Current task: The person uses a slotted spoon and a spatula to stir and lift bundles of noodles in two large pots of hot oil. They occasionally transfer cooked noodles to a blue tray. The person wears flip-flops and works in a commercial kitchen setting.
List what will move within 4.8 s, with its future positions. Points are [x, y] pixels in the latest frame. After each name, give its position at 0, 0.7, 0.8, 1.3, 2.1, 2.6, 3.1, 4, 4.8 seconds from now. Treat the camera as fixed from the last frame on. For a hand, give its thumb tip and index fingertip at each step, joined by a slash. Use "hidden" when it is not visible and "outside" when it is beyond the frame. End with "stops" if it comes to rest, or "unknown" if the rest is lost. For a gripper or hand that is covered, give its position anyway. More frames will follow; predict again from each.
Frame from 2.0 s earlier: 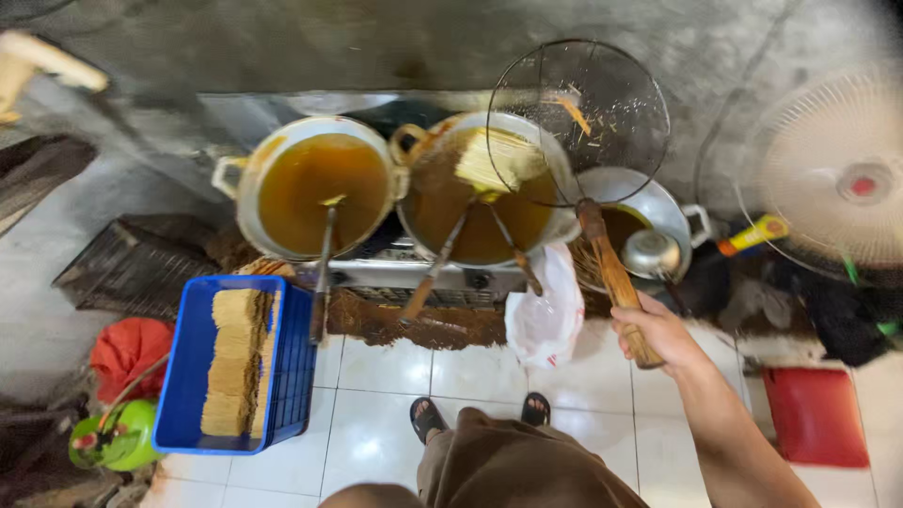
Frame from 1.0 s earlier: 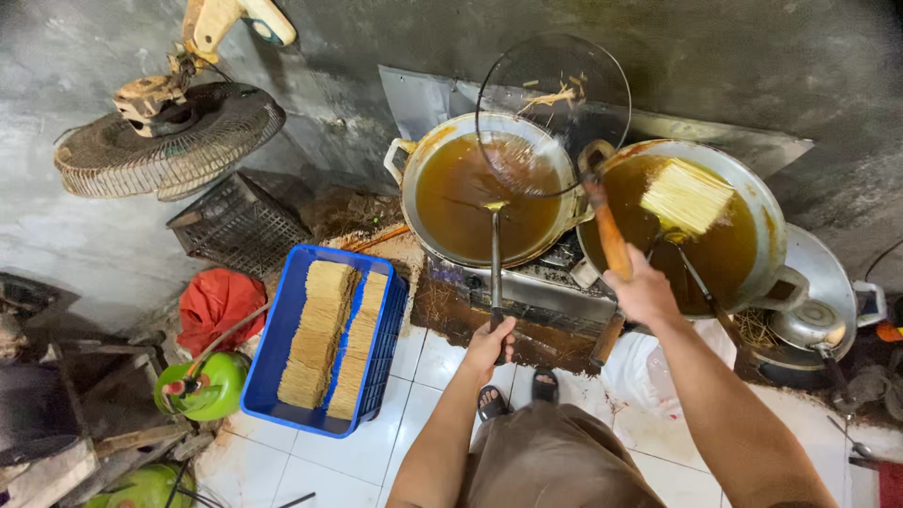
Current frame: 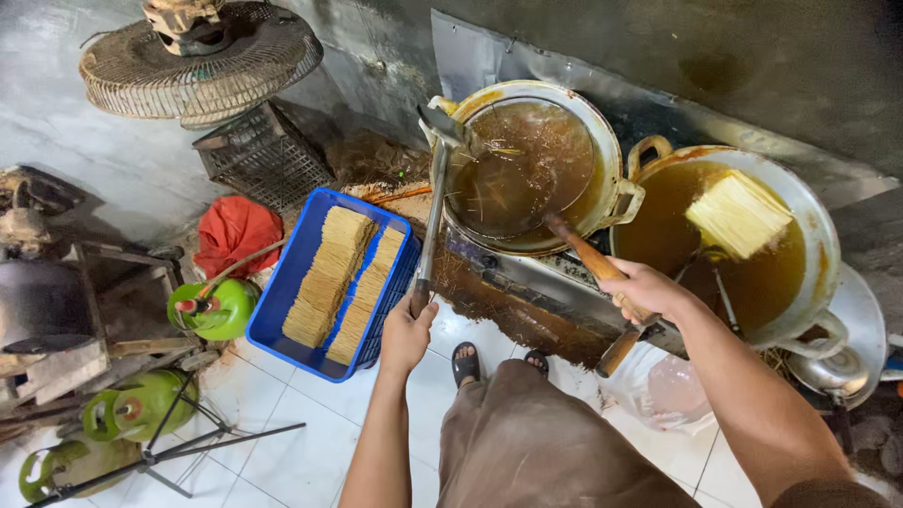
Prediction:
round wire strainer with wooden handle: [529, 181] [545, 155] [534, 162] [518, 167] [568, 115] [522, 157] [556, 112] [533, 168] [561, 133]
long metal spatula with dark wooden handle: [435, 212] [430, 205] [430, 201] [422, 190] [438, 202] [423, 202] [421, 178] [432, 214] [400, 178]
left hand: [434, 306]/[428, 312] [433, 300]/[429, 300] [432, 298]/[428, 300] [424, 290]/[422, 293] [430, 292]/[428, 295] [417, 293]/[415, 296] [416, 287]/[414, 291] [422, 304]/[419, 307] [397, 290]/[394, 291]
right hand: [600, 287]/[595, 264] [612, 252]/[630, 214] [598, 261]/[614, 223] [605, 263]/[606, 238] [615, 242]/[630, 204] [580, 284]/[593, 246] [623, 254]/[641, 216] [616, 277]/[624, 241] [624, 273]/[622, 250]

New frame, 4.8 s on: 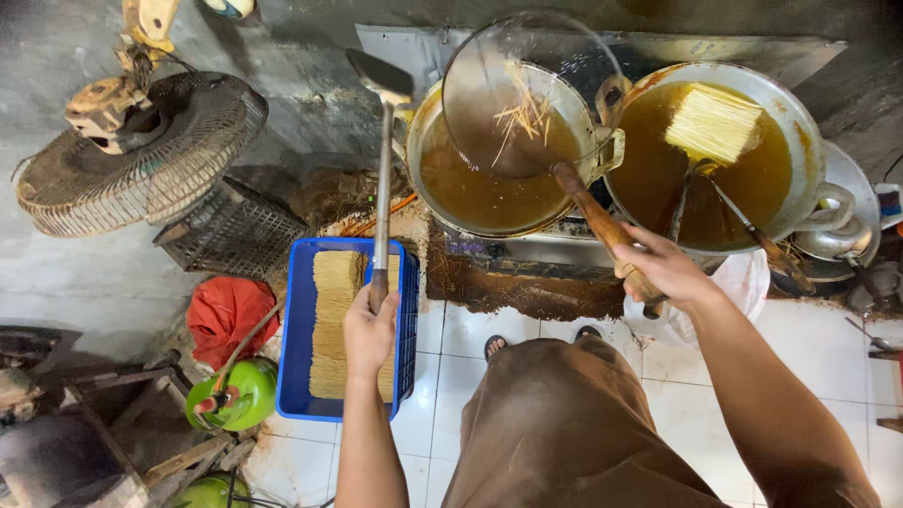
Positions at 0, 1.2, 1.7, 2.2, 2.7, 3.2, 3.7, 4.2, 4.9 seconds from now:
round wire strainer with wooden handle: [538, 120] [558, 113] [567, 124] [608, 95] [732, 110] [716, 135] [813, 155] outside outside
long metal spatula with dark wooden handle: [384, 183] [468, 235] [491, 246] [434, 247] [567, 227] stops
metal spatula with slim wooden handle: [751, 229] [751, 229] [751, 229] [751, 229] [751, 229] [751, 229] [751, 229] [751, 229] outside
left hand: [395, 295]/[392, 297] [469, 306]/[466, 319] [496, 300]/[494, 312] [466, 305]/[432, 285] [771, 343]/[757, 277] [755, 290]/[709, 249] [799, 325]/[797, 305] [629, 269]/[647, 245] [666, 303]/[646, 294]
right hand: [617, 249]/[611, 228] [580, 265]/[582, 230] [581, 271]/[580, 236] [646, 285]/[631, 252] [717, 288]/[705, 258] [679, 259]/[688, 240] [738, 308]/[769, 295] [782, 280]/[782, 283] [795, 280]/[801, 271]

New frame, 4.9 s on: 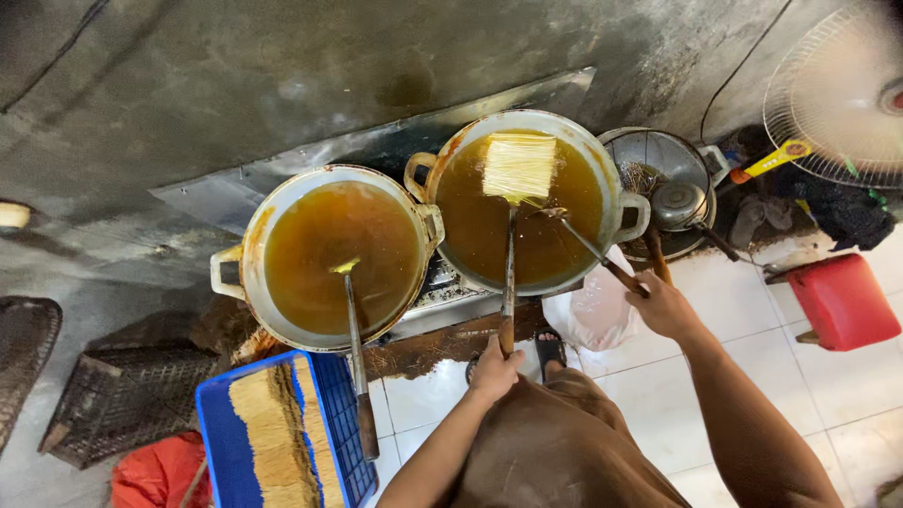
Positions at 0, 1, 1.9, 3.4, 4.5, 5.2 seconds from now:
long metal spatula with brown wooden handle: [509, 275] [588, 261] [592, 231] [572, 262] [562, 249] [570, 252]
metal spatula with slim wooden handle: [594, 251] [639, 189] [651, 107] [626, 202] [647, 123] [646, 173]
pale yellow noodle bundle: [519, 165] [519, 165] [539, 160] [537, 168] [531, 161] [535, 160]
left hand: [522, 352]/[507, 343] [555, 364]/[539, 318] [566, 363]/[553, 313] [549, 361]/[541, 325] stops
right hand: [627, 294]/[633, 281] [605, 239]/[602, 219] [612, 162]/[606, 150] [614, 254]/[610, 237] [629, 171]/[628, 155] [623, 239]/[620, 222]

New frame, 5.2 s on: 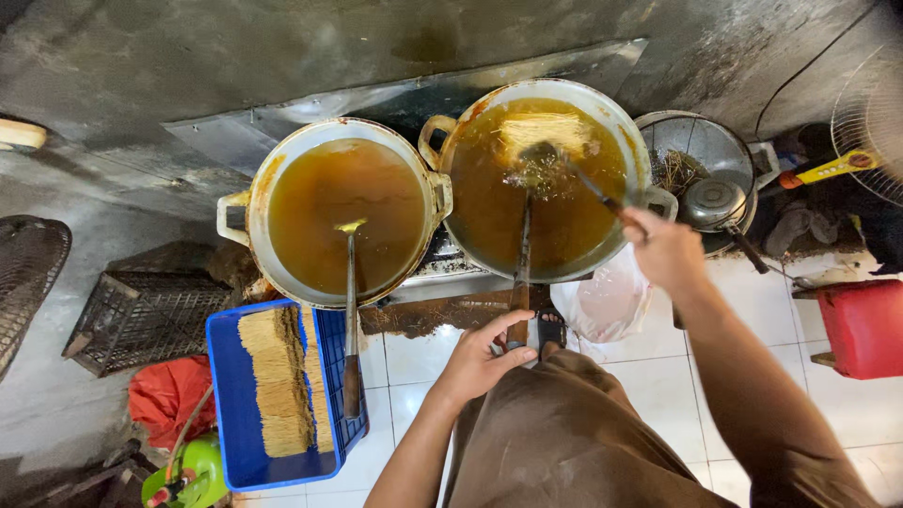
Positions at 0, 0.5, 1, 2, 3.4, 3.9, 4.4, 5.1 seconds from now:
metal spatula with slim wooden handle: [587, 186] [586, 126] [591, 127] [592, 157] [591, 161] [586, 140] [582, 152] [583, 151]
right hand: [628, 229]/[627, 211] [615, 149]/[615, 136] [627, 158]/[625, 146] [633, 187]/[631, 174] [633, 176]/[627, 169] [624, 172]/[622, 160] [619, 170]/[617, 161] [628, 180]/[626, 168]

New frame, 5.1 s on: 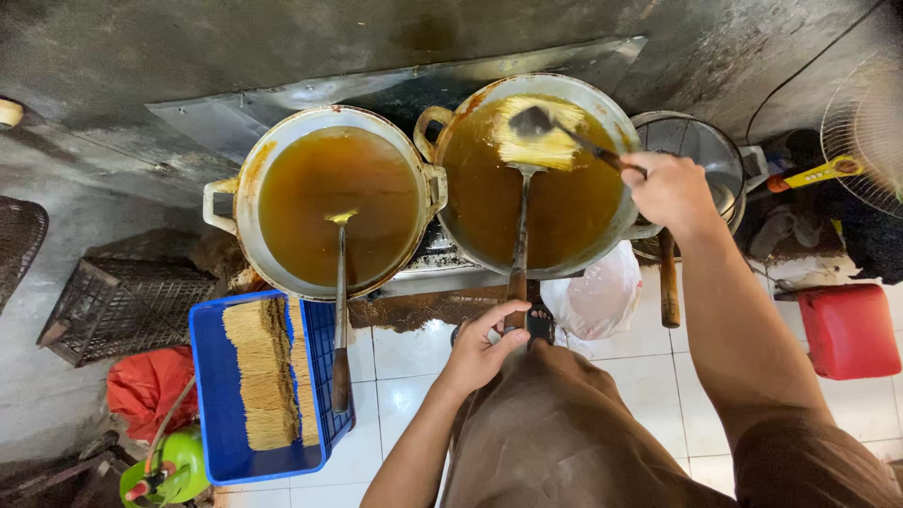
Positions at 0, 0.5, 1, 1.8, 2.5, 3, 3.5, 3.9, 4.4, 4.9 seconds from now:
long metal spatula with brown wooden handle: [519, 248] [519, 249] [515, 248] [512, 246] [507, 245] [505, 249] stops
metal spatula with slim wooden handle: [581, 143] [586, 130] [592, 121] [590, 124] [644, 133] [651, 166] [645, 158] [548, 139] [583, 128] [591, 142]
left hand: [527, 338]/[525, 308] [523, 340]/[522, 312] [514, 345]/[516, 318] [508, 345]/[510, 319] [501, 342]/[502, 319] [497, 339]/[499, 317] [491, 335]/[491, 314] [493, 341]/[493, 320] [499, 341]/[498, 317] [504, 342]/[504, 317]
right hand: [626, 173]/[625, 161] [621, 148]/[616, 139] [626, 144]/[623, 134] [628, 146]/[625, 135] [697, 168]/[696, 154] [708, 189]/[703, 170] [701, 184]/[699, 163] [590, 159]/[583, 140] [632, 169]/[629, 156] [635, 176]/[630, 168]

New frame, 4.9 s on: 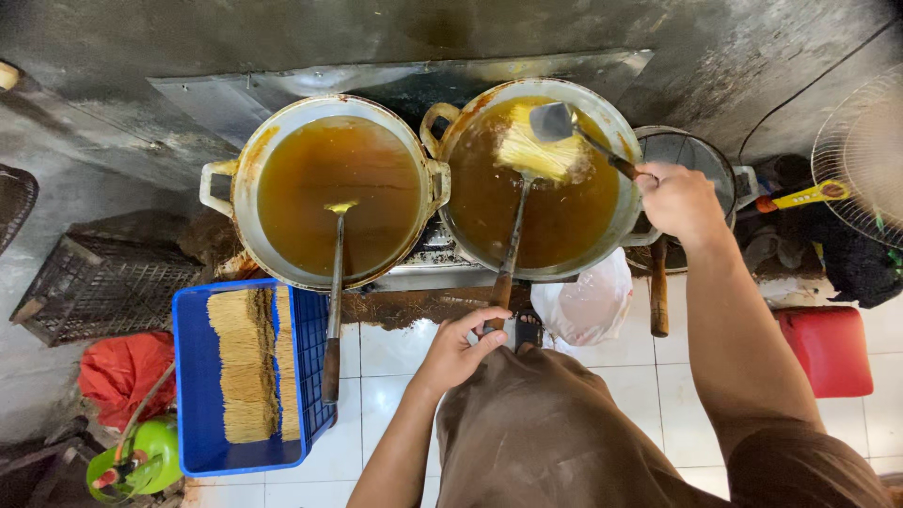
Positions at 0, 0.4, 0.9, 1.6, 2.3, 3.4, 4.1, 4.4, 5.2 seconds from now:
metal spatula with slim wooden handle: [598, 147] [580, 167] [592, 157] [589, 159] [587, 160] [588, 166] [661, 160] [648, 183] [645, 138]
right hand: [640, 182]/[635, 174] [621, 192]/[616, 186] [631, 182]/[629, 174] [627, 191]/[622, 181] [629, 183]/[624, 176] [631, 193]/[629, 184] [713, 197]/[715, 184] [701, 211]/[704, 192] [703, 165]/[708, 145]

